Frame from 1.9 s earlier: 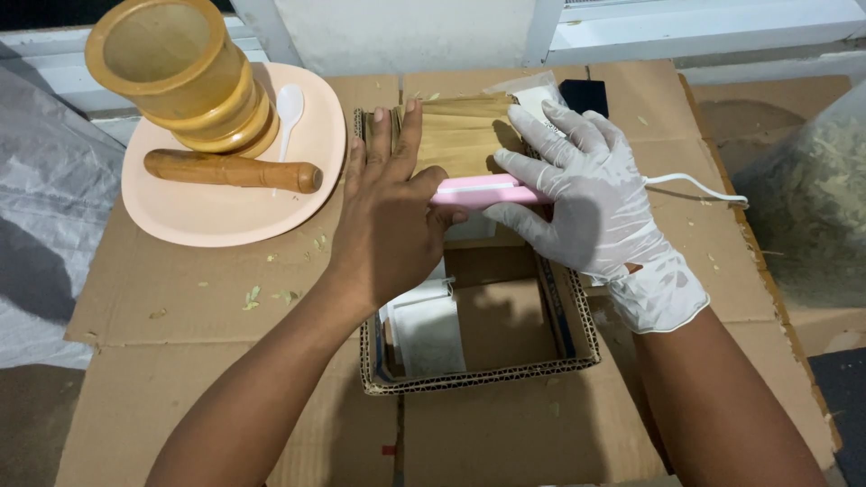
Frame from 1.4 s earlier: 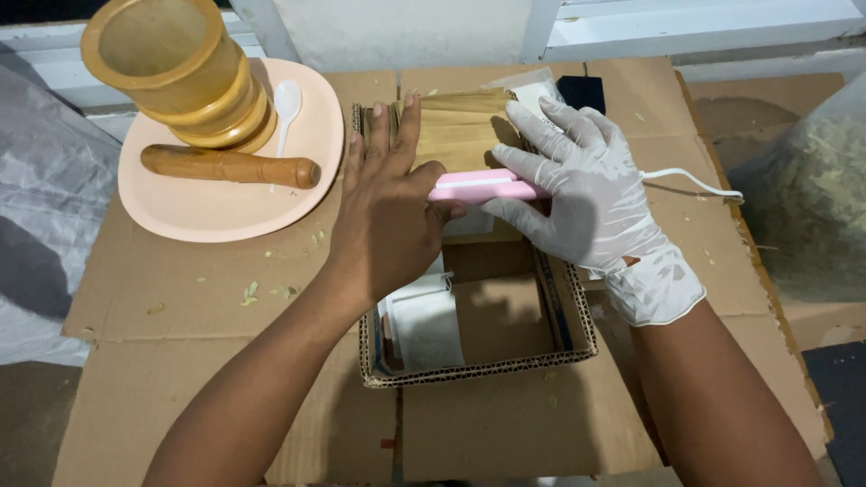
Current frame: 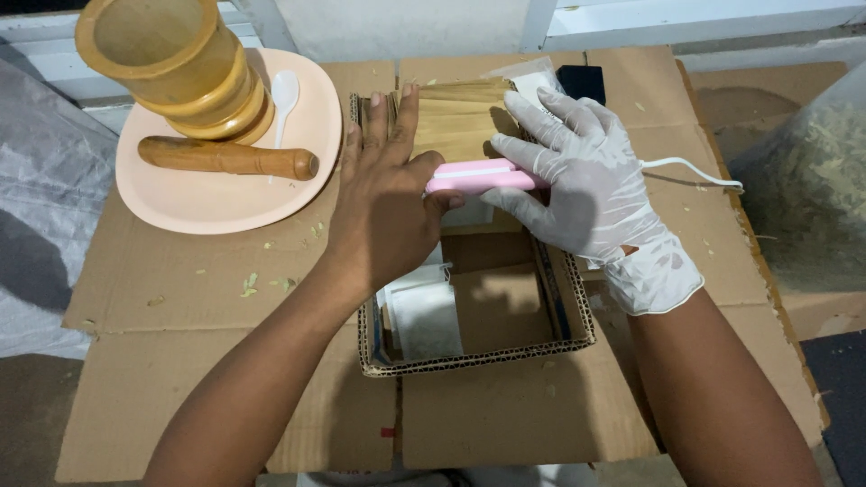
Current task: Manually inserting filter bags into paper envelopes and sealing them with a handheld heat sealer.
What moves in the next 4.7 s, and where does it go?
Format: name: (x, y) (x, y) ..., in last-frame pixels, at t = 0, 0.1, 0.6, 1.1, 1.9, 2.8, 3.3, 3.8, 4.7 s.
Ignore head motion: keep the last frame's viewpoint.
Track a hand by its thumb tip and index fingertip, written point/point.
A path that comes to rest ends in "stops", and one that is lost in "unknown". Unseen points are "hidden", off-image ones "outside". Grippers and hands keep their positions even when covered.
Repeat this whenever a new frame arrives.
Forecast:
left hand: (450, 197)/(438, 184) (446, 195)/(436, 187) (447, 194)/(439, 188) (433, 200)/(438, 196) (447, 198)/(440, 187) (428, 198)/(433, 189) (448, 196)/(438, 188) (440, 193)/(436, 189) (470, 196)/(439, 123)

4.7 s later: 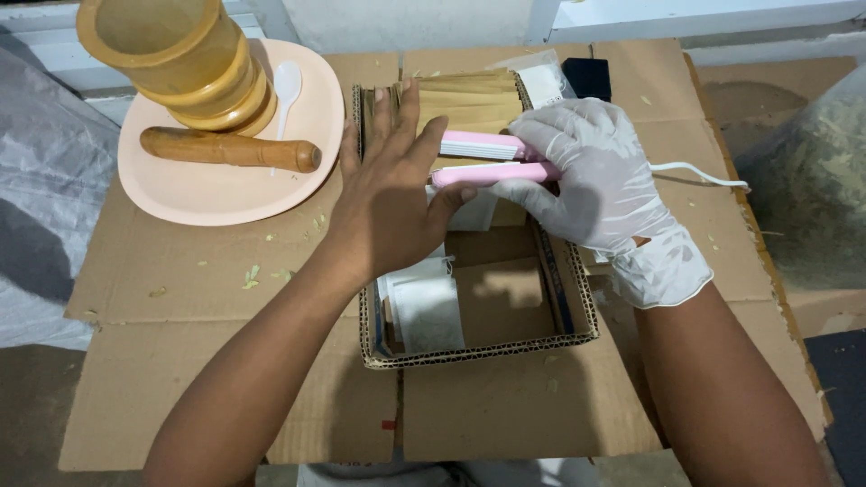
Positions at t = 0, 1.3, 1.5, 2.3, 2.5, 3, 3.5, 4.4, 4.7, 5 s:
pink handheld heat sealer: (528, 164) (693, 179) (701, 177) (693, 183) (690, 197) stops
brown paper envelope: hidden (601, 223) (601, 223) (616, 193) (620, 191) (648, 139) (538, 130) (431, 165) stops
left hand: (473, 189)/(443, 115) (616, 207)/(606, 175) (592, 219)/(591, 145) (601, 134)/(591, 143) (605, 128)/(602, 145) (619, 103)/(603, 91) (507, 153)/outside (467, 235)/(480, 108) (461, 223)/(487, 135) (462, 228)/(488, 144)
right hand: (496, 190)/(513, 131) (660, 186)/(696, 187) (653, 185)/(692, 186) (642, 157)/(654, 150) (631, 166)/(640, 159) (660, 139)/(645, 121) (578, 137)/(588, 91) (484, 162)/(483, 109) (486, 158)/(489, 106) (486, 159)/(490, 110)

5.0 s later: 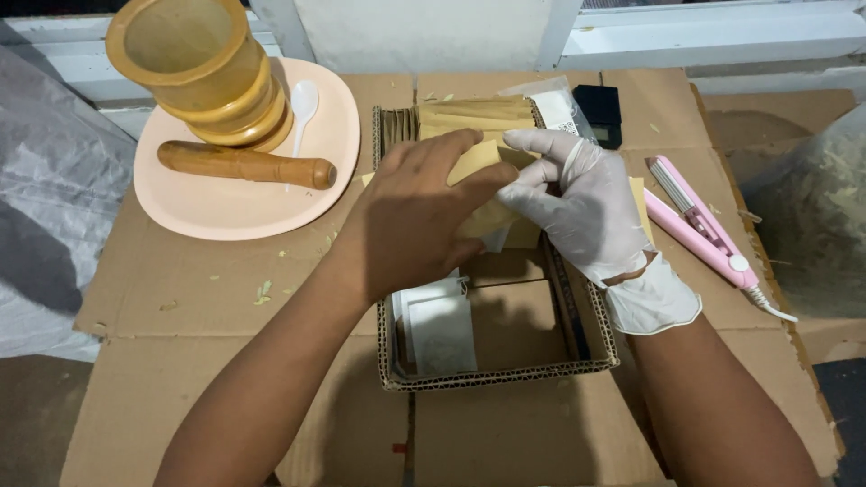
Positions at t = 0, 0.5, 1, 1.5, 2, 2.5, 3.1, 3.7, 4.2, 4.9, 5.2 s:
brown paper envelope: (455, 192) (461, 193) (459, 193) (461, 192) (462, 186) (458, 190) (456, 190) (454, 185) (454, 182) (467, 176) (468, 176)
left hand: (478, 251)/(509, 173) (477, 251)/(508, 183) (485, 243)/(506, 178) (481, 215)/(501, 165) (486, 215)/(494, 188) (474, 229)/(496, 183) (474, 225)/(503, 161) (466, 224)/(472, 129) (472, 220)/(470, 125) (478, 220)/(451, 128) (481, 232)/(451, 131)
right hand: (505, 186)/(509, 139) (503, 191)/(505, 144) (503, 191)/(504, 153) (505, 187)/(503, 150) (508, 180)/(500, 148) (502, 184)/(497, 148) (511, 177)/(511, 135) (511, 179)/(510, 168) (497, 188)/(502, 183) (525, 163)/(516, 172) (511, 175)/(492, 169)

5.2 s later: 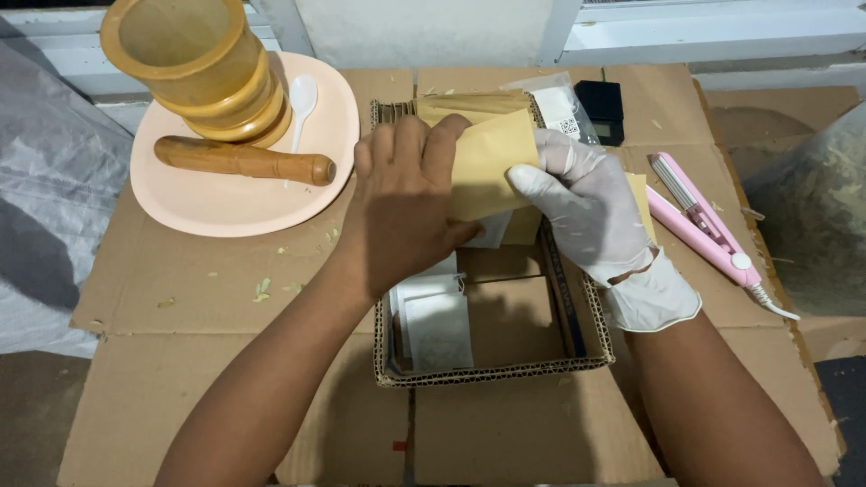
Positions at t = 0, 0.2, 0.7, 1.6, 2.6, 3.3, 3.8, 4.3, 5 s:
brown paper envelope: (471, 172) (473, 173) (480, 179) (463, 173) (452, 160) (448, 160) (452, 156) (449, 158) (493, 172)
white filter bag: (486, 230) (486, 230) (486, 230) (486, 230) (486, 230) (486, 230) (487, 219) (494, 208) (570, 129)
left hand: (483, 229)/(454, 126) (487, 228)/(453, 125) (480, 227)/(461, 132) (491, 213)/(473, 115) (468, 155)/(534, 137) (473, 159)/(515, 142) (462, 179)/(493, 107) (460, 184)/(491, 108) (540, 235)/(490, 100)
right hand: (514, 170)/(495, 165) (522, 168)/(499, 148) (508, 182)/(485, 167) (498, 186)/(470, 179) (519, 206)/(485, 183) (517, 175)/(529, 167) (503, 214)/(526, 182) (524, 188)/(537, 199) (559, 161)/(575, 121)

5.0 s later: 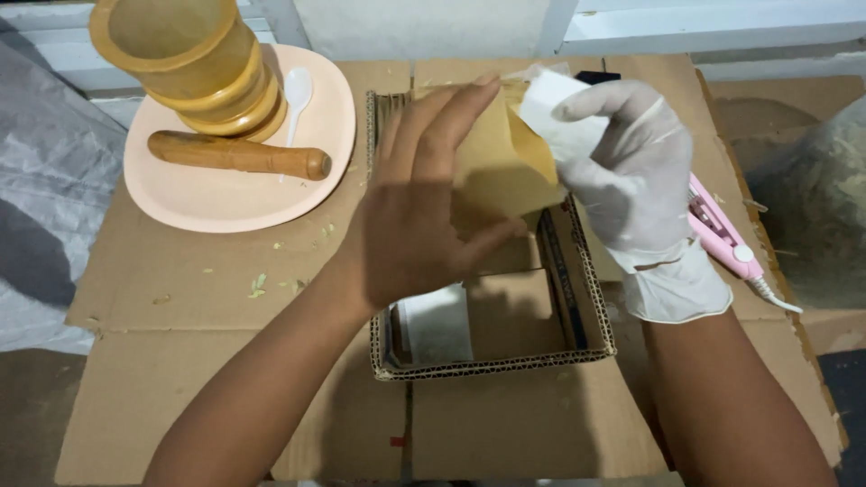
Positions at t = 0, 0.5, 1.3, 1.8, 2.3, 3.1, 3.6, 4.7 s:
white filter bag: (563, 119) (591, 92) (565, 104) (532, 109) (518, 110) hidden hidden hidden
left hand: (536, 229)/(483, 91) (517, 217)/(477, 94) (519, 227)/(501, 118) (521, 215)/(470, 92) (523, 208)/(468, 92) (523, 186)/(460, 86) (531, 198)/(467, 99) (525, 199)/(482, 105)
right hand: (555, 154)/(572, 113) (591, 107)/(618, 87) (561, 117)/(599, 103) (529, 140)/(547, 131) (537, 145)/(575, 84) (495, 173)/(511, 131) (491, 185)/(503, 145) (503, 164)/(519, 141)

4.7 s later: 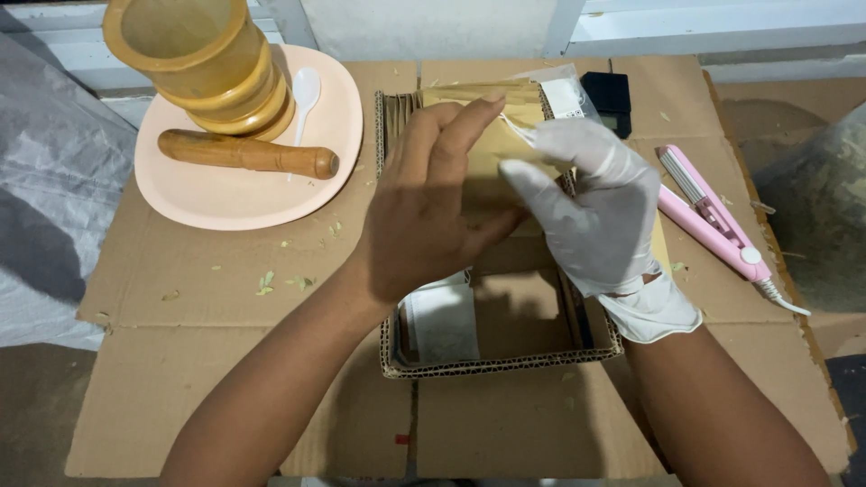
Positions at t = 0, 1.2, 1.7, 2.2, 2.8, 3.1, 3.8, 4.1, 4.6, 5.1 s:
brown paper envelope: (495, 173) (510, 179) (506, 178) (504, 180) (505, 186) (505, 190) (509, 183) (506, 190) stops
left hand: (533, 199)/(491, 105) (498, 170)/(494, 132) (500, 179)/(490, 122) (502, 173)/(497, 137) (512, 178)/(497, 147) (507, 187)/(496, 154) (494, 164)/(488, 142) (492, 176)/(481, 151) (489, 188)/(478, 157) (479, 187)/(455, 163)
right hand: (511, 164)/(527, 141) (555, 136)/(562, 94) (557, 128)/(565, 97) (559, 127)/(550, 103) (541, 148)/(528, 131) (537, 151)/(527, 132) (568, 125)/(563, 111) (529, 167)/(540, 119) (525, 180)/(526, 147) (522, 182)/(526, 139)

